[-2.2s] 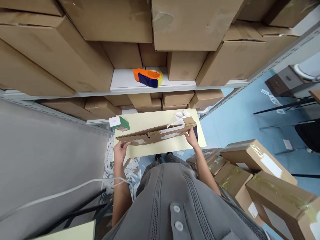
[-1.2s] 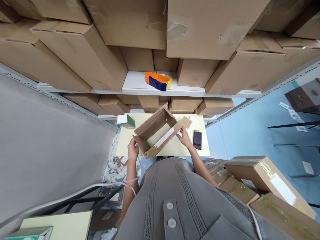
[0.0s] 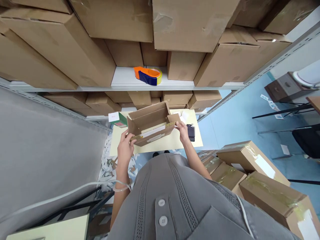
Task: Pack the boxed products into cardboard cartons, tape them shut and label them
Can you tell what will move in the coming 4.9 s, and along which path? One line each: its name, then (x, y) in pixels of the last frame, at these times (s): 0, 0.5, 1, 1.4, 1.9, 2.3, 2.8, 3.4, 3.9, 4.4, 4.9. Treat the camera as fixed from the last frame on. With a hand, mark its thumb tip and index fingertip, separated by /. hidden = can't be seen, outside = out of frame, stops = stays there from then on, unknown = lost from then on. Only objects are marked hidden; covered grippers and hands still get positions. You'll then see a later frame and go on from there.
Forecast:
left hand: (135, 139)/(136, 138) (127, 140)/(129, 139) (126, 141)/(130, 139) (127, 137)/(125, 129) (130, 128)/(127, 126) (131, 129)/(128, 128) (130, 129)/(128, 128) (131, 131)/(129, 131) (144, 130)/(143, 122) stops
right hand: (176, 122)/(175, 122) (168, 126)/(166, 126) (166, 126)/(163, 127) (167, 126)/(164, 120) (171, 126)/(166, 121) (176, 114)/(176, 108) (165, 116)/(162, 118) (166, 123)/(164, 122) (167, 124)/(164, 122) (169, 122)/(166, 119) (174, 121)/(172, 115)

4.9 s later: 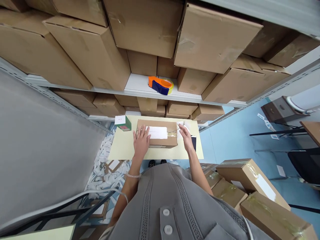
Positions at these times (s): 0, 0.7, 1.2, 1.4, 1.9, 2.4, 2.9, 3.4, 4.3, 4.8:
orange and blue tape dispenser: (161, 85) (161, 85) (161, 85) (161, 85) (161, 85) (161, 85) (161, 85) (161, 85) (162, 112) (163, 135)
left hand: (150, 135)/(150, 127) (142, 137)/(140, 128) (142, 138)/(140, 130) (143, 137)/(140, 129) (144, 139)/(142, 130) (143, 139)/(141, 130) (145, 140)/(142, 131) (146, 136)/(143, 127) (137, 126)/(141, 122) (153, 127)/(155, 131)
right hand: (181, 131)/(179, 125) (169, 139)/(175, 128) (170, 138)/(177, 129) (170, 137)/(177, 130) (170, 137)/(177, 130) (170, 138)/(177, 129) (170, 139)/(177, 130) (167, 100)/(167, 94) (167, 111)/(169, 117) (169, 131)/(171, 139)

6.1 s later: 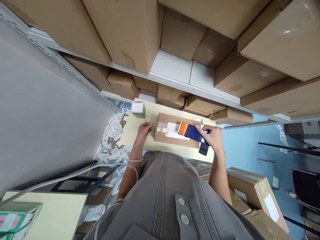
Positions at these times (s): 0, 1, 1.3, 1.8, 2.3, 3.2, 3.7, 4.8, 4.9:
brown cardboard carton with white labels: (176, 131) (178, 132) (179, 131) (180, 129) (183, 128) stops
orange and blue tape dispenser: (193, 132) (191, 131) (192, 131) (206, 135) (227, 137) (213, 136) (209, 147) (189, 70) (193, 71)
left hand: (154, 123)/(152, 125) (166, 120)/(161, 111) (165, 119)/(161, 110) (167, 118)/(163, 110) (170, 115)/(166, 108) (168, 114)/(166, 106) stops
right hand: (197, 127)/(205, 136) (195, 124)/(204, 134) (197, 126)/(208, 135) (210, 129)/(220, 137) (228, 133)/(241, 139) (210, 129)/(217, 134) (212, 138)/(213, 145) (194, 72)/(198, 69) (200, 79)/(209, 71)

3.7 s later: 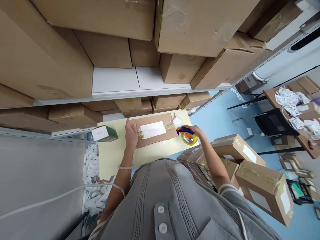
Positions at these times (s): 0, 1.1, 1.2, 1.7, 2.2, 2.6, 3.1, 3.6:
orange and blue tape dispenser: (187, 134) (134, 76) (137, 76) stops
left hand: (135, 124)/(130, 118) (134, 125)/(128, 118) (134, 124)/(128, 118) (147, 133)/(129, 122) (145, 133)/(129, 123) (140, 134)/(129, 122) (142, 138)/(133, 130) (92, 140)/(112, 131)
right hand: (186, 126)/(189, 131) (136, 78)/(140, 73) (145, 82)/(150, 72) (163, 127)/(174, 121) (166, 127)/(172, 125) (171, 126)/(173, 125) (173, 127)/(173, 126) unknown

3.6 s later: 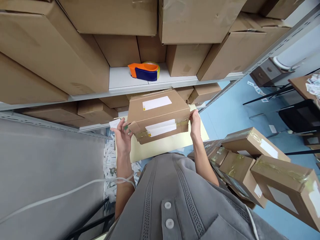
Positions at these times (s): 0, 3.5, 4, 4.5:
brown cardboard carton with white labels: (158, 117) (162, 156) (164, 202) outside
left hand: (110, 125)/(125, 120) (137, 176)/(133, 161) outside/(131, 221) outside

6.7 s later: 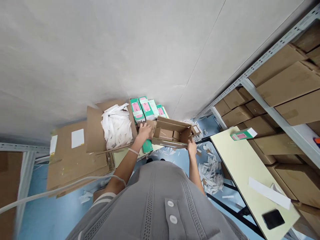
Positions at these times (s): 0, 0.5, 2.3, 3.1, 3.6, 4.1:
bunch of slim white packets: hidden hidden (108, 131) (171, 130) (173, 137) (170, 135)
left hand: (148, 133)/(152, 131) (151, 134)/(154, 133) (108, 130)/(108, 128) (166, 132)/(167, 131) (163, 137)/(170, 138) (167, 135)/(169, 128)

